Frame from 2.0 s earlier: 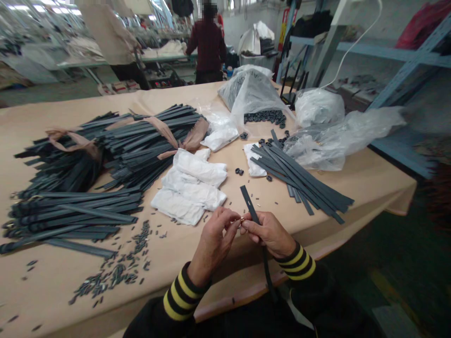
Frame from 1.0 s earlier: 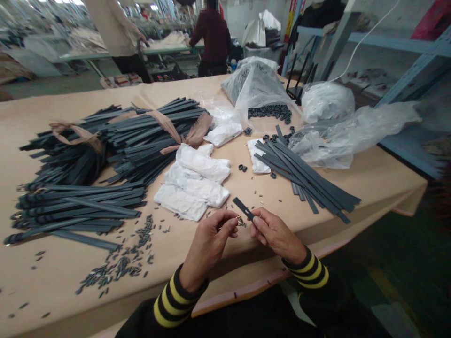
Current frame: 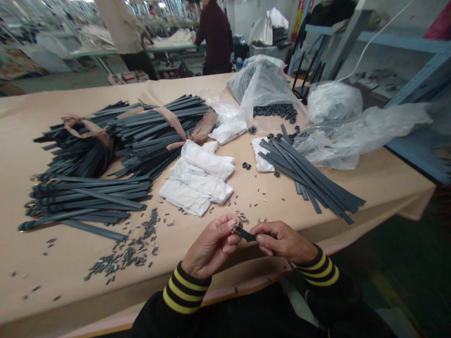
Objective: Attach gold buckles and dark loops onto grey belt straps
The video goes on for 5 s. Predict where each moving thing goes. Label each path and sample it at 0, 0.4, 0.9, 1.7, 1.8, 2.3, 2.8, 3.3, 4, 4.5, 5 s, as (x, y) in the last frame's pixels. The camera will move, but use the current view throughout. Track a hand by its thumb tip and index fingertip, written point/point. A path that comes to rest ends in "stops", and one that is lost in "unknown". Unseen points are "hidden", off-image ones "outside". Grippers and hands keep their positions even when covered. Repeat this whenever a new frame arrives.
grey belt strap: (268, 243) (264, 238) (263, 243) (264, 240) (263, 241) (263, 241) (263, 244) (264, 248) (263, 240) (262, 239) (252, 261)
gold buckle: (235, 228) (246, 232) (248, 235) (245, 230) (245, 231) (244, 228) (244, 232) (245, 229) (246, 231) (246, 231) (242, 242)
left hand: (237, 222)/(236, 224) (245, 227)/(240, 229) (246, 229)/(245, 235) (242, 228)/(243, 233) (239, 225)/(241, 230) (242, 226)/(242, 230) (239, 224)/(239, 231) (246, 228)/(240, 229) (243, 231)/(246, 229) (243, 234)/(246, 228) (249, 249)/(244, 246)
right hand: (257, 239)/(249, 243) (250, 237)/(246, 240) (247, 239)/(248, 246) (246, 235)/(248, 232) (247, 235)/(248, 232) (247, 232)/(247, 230) (249, 236)/(248, 239) (246, 233)/(250, 223) (247, 233)/(250, 238) (246, 233)/(249, 241) (245, 247)/(249, 253)

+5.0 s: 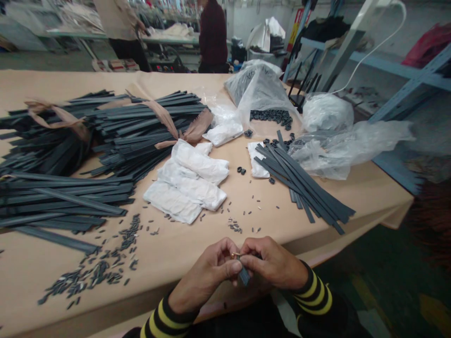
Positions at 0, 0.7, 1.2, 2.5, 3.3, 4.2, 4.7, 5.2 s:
grey belt strap: (246, 278) (253, 249) (263, 215) (267, 218) (264, 215) (266, 217) (266, 238) (260, 242)
gold buckle: (236, 256) (232, 237) (225, 222) (229, 228) (229, 224) (229, 230) (231, 233) (229, 236)
left hand: (244, 265)/(238, 261) (236, 234)/(230, 238) (236, 218)/(234, 230) (232, 225)/(231, 232) (235, 225)/(234, 232) (238, 228)/(239, 233) (241, 232)/(239, 240) (241, 235)/(239, 242)
right hand: (239, 262)/(243, 268) (244, 246)/(246, 253) (255, 199)/(254, 200) (242, 227)/(244, 226) (240, 227)/(234, 225) (253, 224)/(246, 217) (263, 239)/(270, 245) (244, 242)/(253, 248)

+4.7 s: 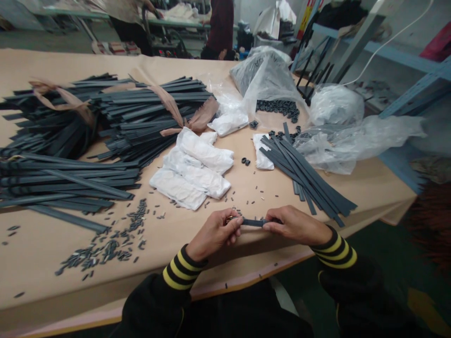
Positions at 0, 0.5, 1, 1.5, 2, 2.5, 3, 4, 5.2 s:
grey belt strap: (269, 224) (263, 228) (261, 232) (253, 231) (241, 234) (184, 217) (70, 169) (31, 156) hidden
gold buckle: (234, 220) (232, 222) (234, 225) (239, 224) (231, 224) (182, 202) outside hidden hidden
white wrapping packet: (205, 151) (205, 151) (205, 151) (205, 151) (205, 151) (205, 151) (205, 151) (238, 155) (234, 161)
left hand: (244, 218)/(242, 226) (244, 222)/(242, 228) (245, 226)/(244, 232) (243, 226)/(243, 226) (240, 224)/(242, 227) (190, 201)/(189, 203) outside (198, 173)/(203, 170) (232, 140)/(235, 141)
right hand: (265, 226)/(271, 232) (247, 229)/(255, 234) (250, 230)/(259, 240) (252, 229)/(252, 238) (240, 230)/(245, 244) (192, 212)/(196, 226) (200, 181)/(203, 187) (244, 151)/(243, 151) (240, 154)/(244, 150)

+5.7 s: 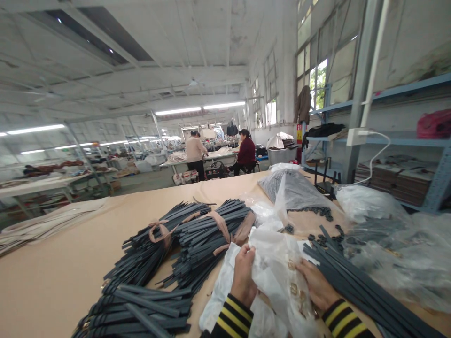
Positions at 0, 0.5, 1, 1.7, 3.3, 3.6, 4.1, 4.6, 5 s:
white wrapping packet: (275, 272) (271, 265) (262, 242) (249, 232) (293, 255) (313, 267) hidden hidden hidden
pile of gold buckles: (299, 296) (303, 292) (298, 278) stops
left hand: (260, 248)/(259, 249) (265, 234)/(262, 231) (252, 213)/(247, 210) (227, 210)/(223, 208) (281, 258)/(280, 247) (299, 256)/(300, 252) (292, 288)/(290, 277) (298, 297)/(298, 284) (296, 292)/(294, 292)
right hand: (291, 263)/(289, 259) (287, 252)/(288, 246) (290, 264)/(294, 266) (290, 237)/(285, 241) (290, 253)/(283, 239) (305, 271)/(295, 252) unknown

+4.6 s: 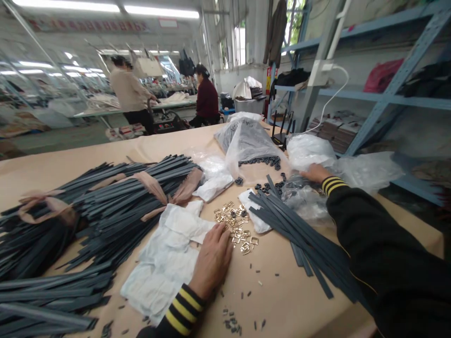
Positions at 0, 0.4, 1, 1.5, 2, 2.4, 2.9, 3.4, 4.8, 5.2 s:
grey belt strap: hidden (295, 228) (267, 274) outside outside outside outside outside outside outside
left hand: (231, 243)/(233, 232) (229, 241)/(229, 239) (219, 285)/(223, 274) outside outside/(218, 334) outside/(219, 331) (212, 324)/outside (201, 320)/(208, 327) (181, 331)/(182, 319) (182, 324)/(182, 310)

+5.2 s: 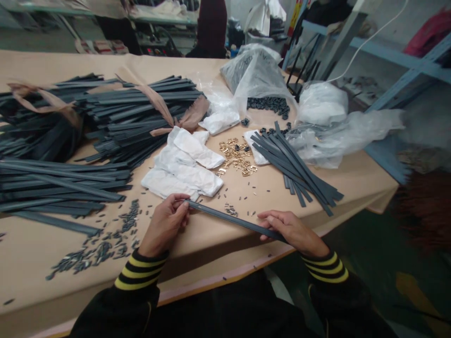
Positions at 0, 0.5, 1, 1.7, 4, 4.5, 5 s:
grey belt strap: (243, 223) (241, 220) (257, 234) (273, 223) hidden hidden (235, 214)
left hand: (193, 203)/(191, 199) (192, 202)/(191, 198) (233, 217)/(230, 220) (223, 173)/(220, 177) unknown
right hand: (266, 216)/(257, 218) (280, 209)/(270, 215) (240, 231)/(232, 227) (261, 196)/(257, 202) unknown

